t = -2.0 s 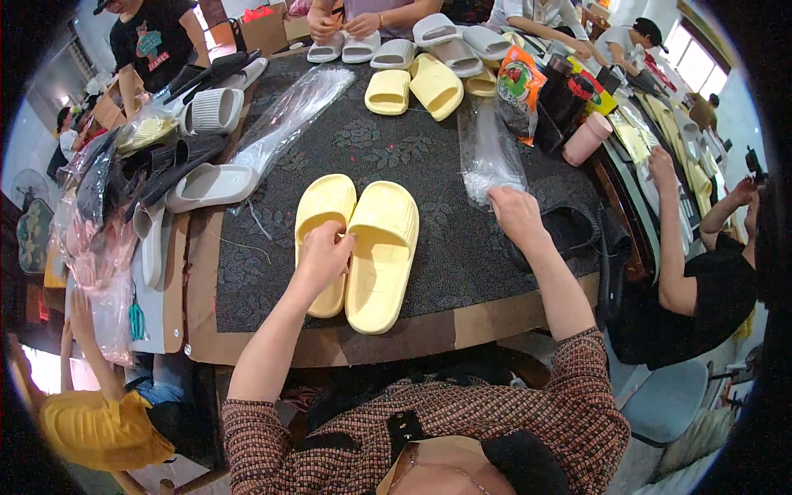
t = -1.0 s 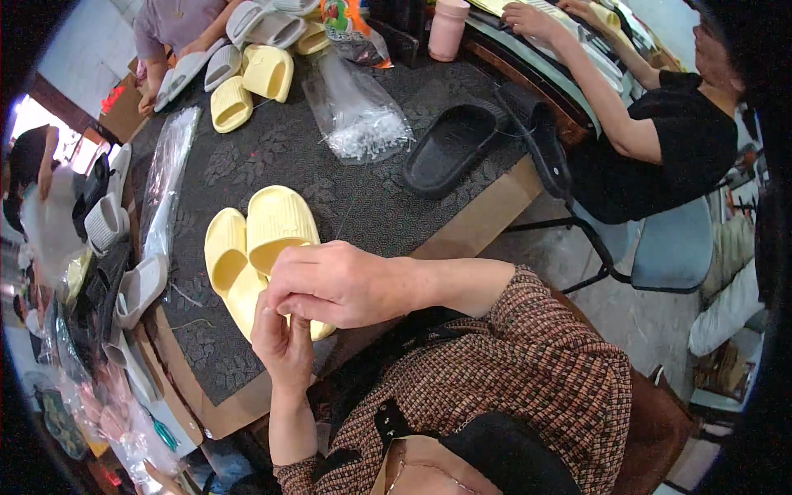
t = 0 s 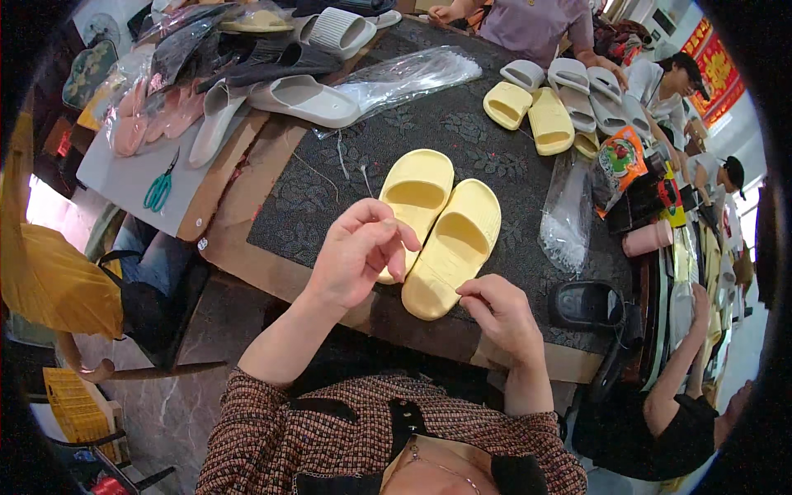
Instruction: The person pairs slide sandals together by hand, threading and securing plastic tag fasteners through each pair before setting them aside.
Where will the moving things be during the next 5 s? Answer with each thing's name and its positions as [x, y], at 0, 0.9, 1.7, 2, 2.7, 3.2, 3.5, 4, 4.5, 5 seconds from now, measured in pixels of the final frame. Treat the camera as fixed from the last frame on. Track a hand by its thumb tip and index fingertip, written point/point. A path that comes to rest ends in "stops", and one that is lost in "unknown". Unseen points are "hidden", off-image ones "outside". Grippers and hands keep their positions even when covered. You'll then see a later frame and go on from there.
thin plastic tag fastener: [427, 262] [388, 298] [430, 219] [443, 235] [458, 247] [449, 253] [443, 248] [437, 241] [479, 245] hidden
left hand: [388, 221]/[390, 220] [377, 242]/[378, 236] [414, 208]/[412, 200] [436, 217]/[421, 203] [441, 225]/[421, 190] [440, 238]/[421, 194] [439, 254]/[425, 198] [431, 258]/[429, 200] [440, 238]/[424, 192] [434, 222]/[418, 189]
right hand: [468, 298]/[465, 288] [428, 339]/[432, 328] [450, 252]/[452, 250] [459, 265]/[458, 255] [486, 268]/[484, 254] [467, 274]/[471, 272] [454, 253]/[463, 248] [444, 262]/[441, 252] [491, 254]/[489, 246] [443, 302]/[444, 277]

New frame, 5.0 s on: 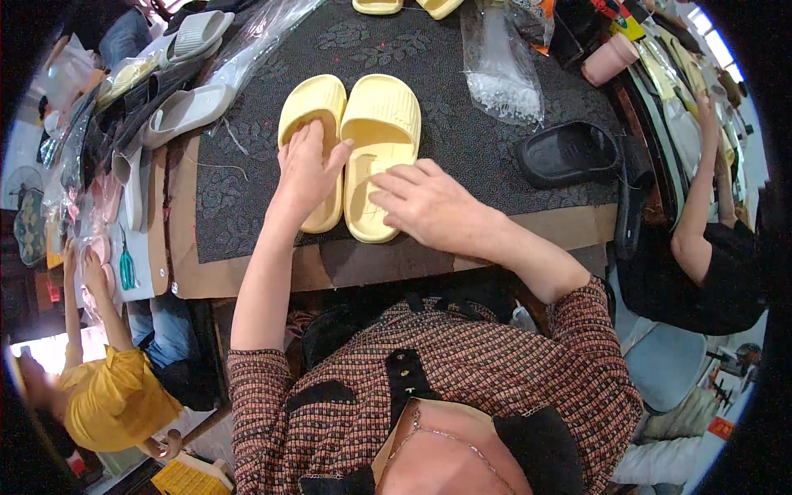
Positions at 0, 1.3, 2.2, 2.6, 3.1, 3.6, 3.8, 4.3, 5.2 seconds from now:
yellow slide sandal: [311, 139] [310, 146] [310, 146] [310, 146] [306, 141] [311, 141] [311, 140] [312, 143] [345, 194]
thin plastic tag fastener: hidden [353, 194] [348, 175] [354, 154] [367, 155] [383, 77] [388, 56] [327, 81] [381, 120]
left hand: [346, 145]/[317, 123] [303, 138]/[310, 122] [323, 166]/[323, 159] [326, 161]/[327, 155] [337, 152]/[337, 130] [334, 143]/[337, 125] [332, 141]/[336, 125] [335, 138]/[337, 125] [332, 198]/[333, 192]
right hand: [394, 220]/[379, 194] [359, 194]/[358, 188] [373, 191]/[374, 185] [378, 167]/[382, 162] [405, 154]/[393, 144] [398, 67]/[415, 72] [393, 68]/[398, 65] [339, 78]/[329, 78] [400, 117]/[395, 110]

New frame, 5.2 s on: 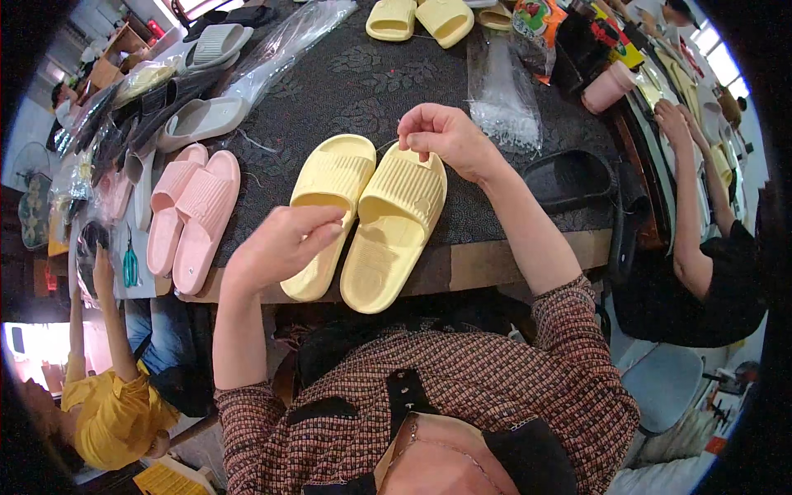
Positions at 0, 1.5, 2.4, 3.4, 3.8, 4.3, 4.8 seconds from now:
thin plastic tag fastener: [386, 145] [405, 139] [405, 153] [402, 157] [405, 159] [408, 159] [412, 152]
left hand: [336, 216]/[337, 211] [395, 138]/[399, 138] [393, 153]/[399, 156] [390, 157]/[396, 162] [397, 157]/[401, 164] [400, 154]/[403, 162] [405, 150]/[407, 149]
right hand: [404, 143]/[400, 136] [419, 148]/[412, 140] [414, 158]/[408, 154] [417, 161]/[409, 156] [418, 162]/[410, 157] [416, 162]/[413, 158] [417, 155]/[415, 154]

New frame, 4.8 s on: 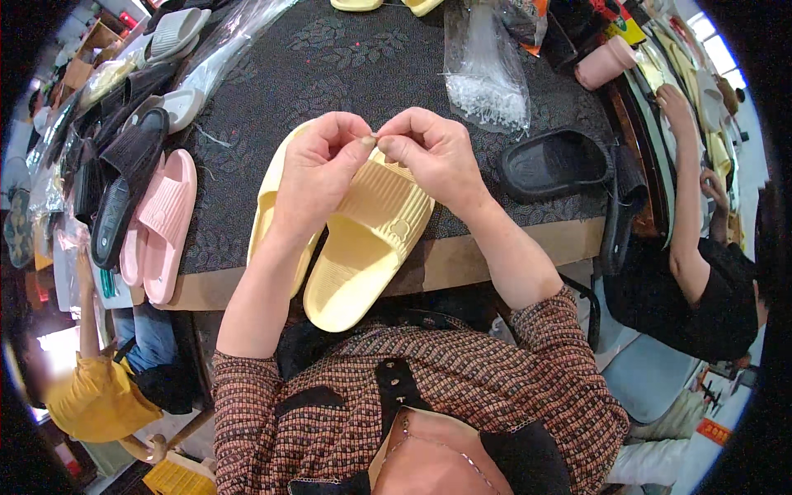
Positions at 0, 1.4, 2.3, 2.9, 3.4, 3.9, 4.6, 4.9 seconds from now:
yellow slide sandal: [275, 204] [275, 204] [327, 176] [392, 164] [466, 156] [544, 112] stops
yellow slide sandal: [368, 240] [368, 240] [372, 214] [399, 241] [535, 80] [625, 143] stops
pink slide sandal: [135, 238] [135, 238] [137, 246] [169, 250] [176, 249] [193, 243] stops
pink slide sandal with size sticker: [167, 224] [158, 230] [231, 218] [295, 255] [314, 202] [334, 227] [320, 234] [334, 224]
black slide sandal with size sticker: [126, 186] [120, 186] [161, 166] [217, 172] [216, 126] [263, 152] [264, 167] [287, 142]
black slide sandal: [89, 176] [89, 176] [111, 218] [141, 208] [146, 198] [176, 173] [200, 173] [226, 182]
thin plastic tag fastener: [375, 139] [348, 145] hidden hidden hidden hidden hidden hidden
left hand: [367, 137]/[369, 135] [140, 230]/[113, 211] [207, 184]/[187, 181] [273, 218]/[246, 186] [260, 186]/[233, 158] [274, 202]/[260, 181] [190, 173]/[170, 165] [211, 179]/[196, 188]
right hand: [382, 141]/[380, 139] [365, 254]/[328, 217] [361, 226]/[335, 189] [400, 207]/[394, 194] [523, 127]/[524, 127] [512, 144]/[510, 132] [365, 226]/[333, 167] [356, 172]/[313, 132]

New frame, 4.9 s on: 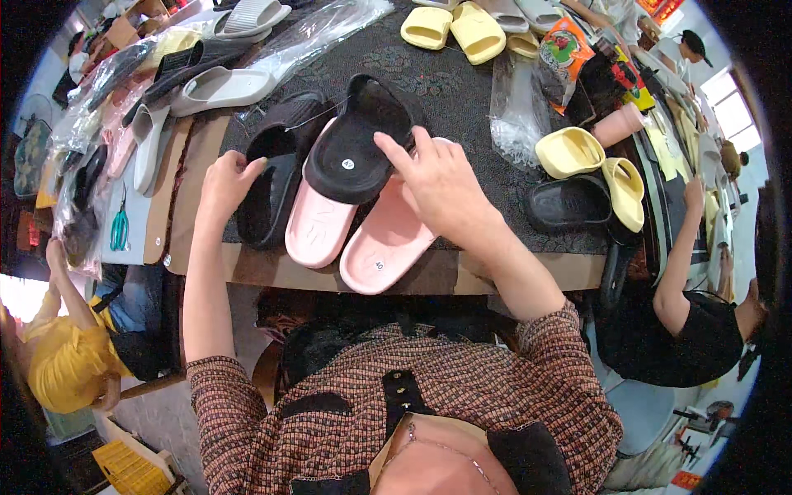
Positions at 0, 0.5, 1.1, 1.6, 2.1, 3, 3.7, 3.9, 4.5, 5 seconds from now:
pink slide sandal: [318, 213] [318, 213] [318, 213] [318, 213] [318, 213] [372, 171] [536, 237] [565, 214] [615, 168] [615, 168]
pink slide sandal with size sticker: [394, 226] [394, 226] [394, 226] [394, 226] [399, 207] [435, 211] [571, 279] [593, 261] [636, 218] [641, 218]
black slide sandal with size sticker: [361, 140] [380, 133] [607, 172] [630, 188] [624, 187] [624, 187] hidden hidden hidden hidden
black slide sandal: [277, 167] [266, 163] [509, 149] [580, 173] [580, 173] [580, 173] hidden hidden hidden hidden
left hand: [262, 161]/[241, 166] [239, 143]/[233, 142] [491, 116]/[474, 123] [417, 143]/[421, 124] [168, 443]/[176, 387] [129, 415]/[160, 405] [360, 232]/[353, 60] [334, 231]/[331, 50] [230, 121]/outside [236, 194]/[230, 165]
right hand: [410, 181]/[384, 137] [429, 164]/[418, 131] [622, 217]/[628, 185] [639, 235]/[640, 206] [452, 216]/[438, 177] [426, 172]/[422, 159] [622, 204]/[619, 187] [654, 191]/[649, 170] [657, 192]/[656, 157] [464, 194]/[445, 163]

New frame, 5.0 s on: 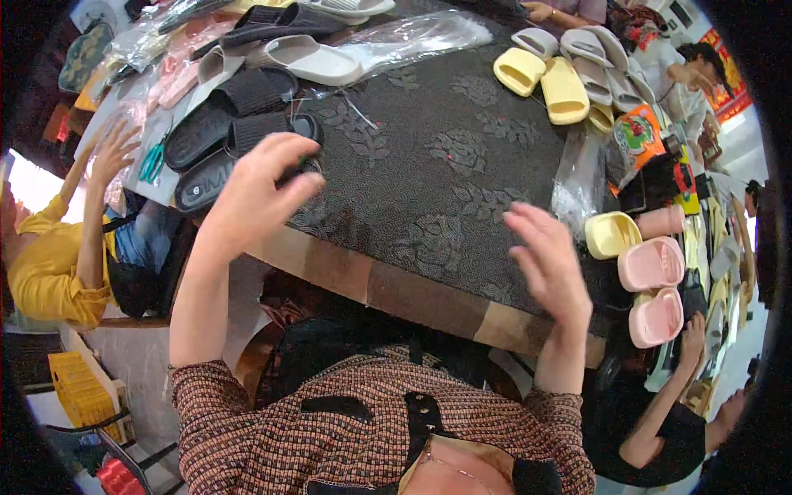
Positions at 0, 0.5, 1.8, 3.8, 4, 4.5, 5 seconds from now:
black ribbed slide sandal with size sticker: [235, 161] [252, 162] [450, 246] [446, 248] [445, 246] [444, 247] [508, 243]
black ribbed slide sandal: [225, 114] [225, 111] [470, 168] [456, 166] [455, 167] [455, 168] [479, 188]
thin plastic tag fastener: hidden hidden hidden hidden [582, 207] [542, 248] [485, 286]
left hand: [303, 178]/[305, 145] [246, 129]/[233, 113] [412, 217]/[419, 187] [423, 223]/[421, 194] [422, 223]/[420, 193] [417, 208]/[417, 187] [486, 296]/[499, 274]
right hand: [520, 252]/[514, 219] [458, 270]/[446, 246] [582, 255]/[585, 244] [579, 220]/[583, 215] [589, 221]/[590, 216] [561, 252]/[559, 252] [498, 291]/[492, 280]

